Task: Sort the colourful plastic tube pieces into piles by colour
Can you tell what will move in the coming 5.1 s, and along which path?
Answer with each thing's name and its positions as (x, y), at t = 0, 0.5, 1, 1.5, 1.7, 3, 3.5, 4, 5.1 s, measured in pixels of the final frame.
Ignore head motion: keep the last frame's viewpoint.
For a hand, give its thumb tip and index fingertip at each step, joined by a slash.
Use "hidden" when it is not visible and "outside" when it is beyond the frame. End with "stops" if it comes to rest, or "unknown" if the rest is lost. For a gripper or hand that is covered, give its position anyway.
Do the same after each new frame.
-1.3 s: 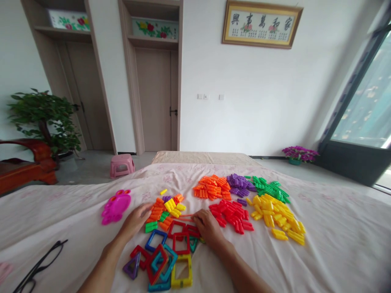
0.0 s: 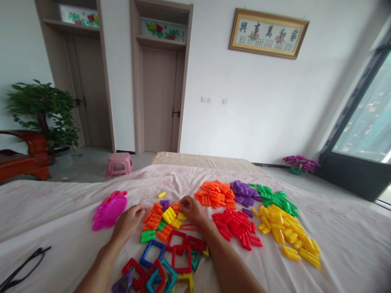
orange tube piece: (177, 208) (193, 194) (211, 187) hidden hidden hidden hidden hidden hidden
small purple tube piece: (247, 212) (247, 212) (247, 212) (247, 212) (247, 212) (247, 212) (240, 200) (240, 194) hidden
right hand: (181, 209)/(180, 203) (194, 196)/(193, 197) (210, 189)/(209, 183) (172, 218)/(175, 215) (174, 212)/(177, 210) (248, 205)/(246, 201) (240, 201)/(242, 195) (240, 196)/(239, 193) (185, 222)/(185, 219)

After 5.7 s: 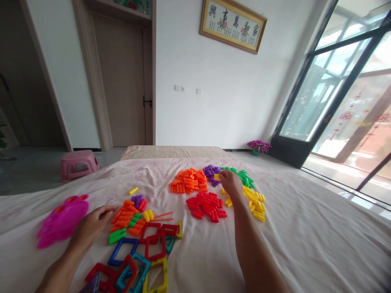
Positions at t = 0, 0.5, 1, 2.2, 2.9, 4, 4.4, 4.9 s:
red tube piece: (142, 205) (142, 205) (142, 205) (142, 205) (142, 205) (157, 208) (190, 187) hidden
left hand: (111, 211)/(115, 209) (111, 212)/(115, 209) (111, 211)/(116, 208) (112, 211)/(115, 208) (123, 213)/(128, 206) (115, 209)/(120, 206) stops
right hand: (222, 176)/(220, 176) (215, 175)/(213, 174) (152, 217)/(146, 208) (232, 177)/(233, 170) (163, 209)/(154, 201) (161, 211)/(158, 207) (191, 191)/(188, 187) (203, 188)/(198, 187)

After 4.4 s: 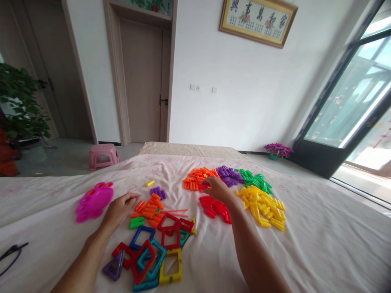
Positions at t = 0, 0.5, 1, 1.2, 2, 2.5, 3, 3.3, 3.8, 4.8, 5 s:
orange tube piece: (155, 199) (155, 199) (155, 199) (155, 199) (162, 200) (168, 192) (207, 172) hidden hidden hidden hidden
orange tube piece: (150, 211) (150, 211) (150, 211) (150, 211) (150, 211) (150, 211) (150, 211) (150, 211) (148, 210) (180, 183) (202, 173)
right hand: (206, 190)/(202, 186) (217, 187)/(213, 186) (170, 210)/(162, 204) (165, 213)/(157, 207) (169, 205)/(163, 201) (173, 193)/(171, 190) (209, 175)/(207, 167) (185, 183)/(180, 181) (148, 217)/(151, 207) (184, 185)/(181, 179) (204, 176)/(202, 169)

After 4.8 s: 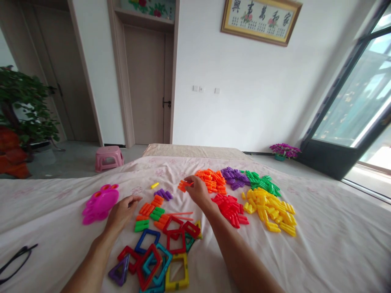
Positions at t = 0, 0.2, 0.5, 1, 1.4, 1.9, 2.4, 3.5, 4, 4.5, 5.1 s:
orange tube piece: (184, 186) (206, 175) (209, 175) hidden hidden hidden hidden hidden hidden hidden hidden
orange tube piece: (158, 201) (158, 201) (158, 201) (158, 201) (163, 203) (193, 180) hidden hidden hidden hidden hidden
orange tube piece: (162, 222) (162, 222) (162, 222) (162, 222) (162, 222) (162, 222) (162, 222) (162, 217) (166, 206) (191, 184) hidden
green tube piece: (157, 214) (157, 214) (157, 214) (157, 214) (157, 214) (157, 214) (157, 214) (151, 215) (154, 204) (137, 197) (135, 195)
left hand: (136, 201)/(141, 199) (136, 201)/(140, 198) (136, 202)/(140, 199) (141, 201)/(146, 198) (153, 205)/(157, 201) (132, 197)/(136, 196) (134, 201)/(138, 198) (133, 201)/(138, 199) (153, 203)/(155, 200) (133, 194)/(134, 189) (128, 198)/(131, 196)
right hand: (188, 188)/(185, 181) (208, 178)/(207, 171) (210, 178)/(208, 171) (174, 202)/(167, 196) (169, 205)/(163, 199) (194, 181)/(192, 177) (187, 187)/(182, 183) (165, 214)/(160, 212) (168, 203)/(161, 202) (194, 182)/(191, 179) (195, 182)/(190, 177)

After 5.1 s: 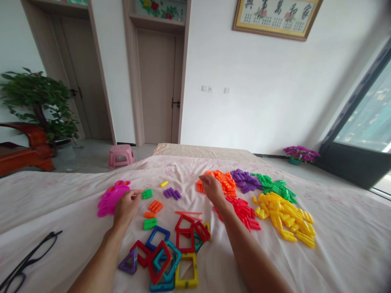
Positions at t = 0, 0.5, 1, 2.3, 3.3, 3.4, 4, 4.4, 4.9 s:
orange tube piece: (156, 207) (156, 207) (167, 210) (207, 177) hidden hidden hidden hidden hidden
small orange tube piece: (149, 215) (149, 215) (149, 215) (149, 217) (157, 202) (157, 202) (160, 208) stops
small green tube piece: (150, 223) (150, 223) (150, 223) (150, 223) (162, 208) (162, 207) (197, 178) (215, 174) (216, 175)
left hand: (139, 195)/(142, 193) (157, 201)/(160, 198) (156, 197)/(158, 195) (148, 220)/(151, 212) (159, 202)/(157, 202) (160, 203)/(158, 203) (152, 198)/(151, 201) (146, 194)/(145, 196) (147, 200)/(150, 193)
right hand: (204, 182)/(199, 178) (177, 206)/(170, 199) (166, 218)/(162, 207) (210, 180)/(206, 173) (166, 210)/(166, 207) (166, 211)/(166, 207) (199, 181)/(200, 180) (215, 179)/(215, 172) (180, 203)/(173, 192)

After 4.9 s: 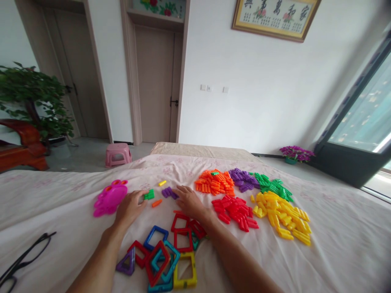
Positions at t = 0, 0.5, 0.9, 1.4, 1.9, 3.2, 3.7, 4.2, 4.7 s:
green tube piece: (148, 195) (150, 199) (153, 203) (151, 203) (152, 202) (156, 200) (155, 200) (155, 199) (163, 203)
purple tube piece: (174, 195) (176, 199) (174, 198) (209, 174) (249, 176) hidden hidden hidden hidden
purple tube piece: (167, 192) (168, 202) (166, 204) (162, 203) (162, 203) (217, 178) (247, 179) hidden hidden
left hand: (146, 199)/(149, 192) (157, 200)/(156, 197) (162, 203)/(161, 203) (160, 202)/(159, 201) (159, 202)/(159, 199) (150, 196)/(151, 195) (148, 198)/(150, 196) (151, 201)/(155, 195) (158, 205)/(161, 198)
right hand: (179, 202)/(172, 191) (177, 203)/(174, 196) (172, 203)/(168, 197) (207, 178)/(206, 172) (246, 178)/(245, 173) (220, 178)/(219, 176) (249, 182)/(248, 177) (200, 191)/(193, 189) (187, 206)/(182, 205)

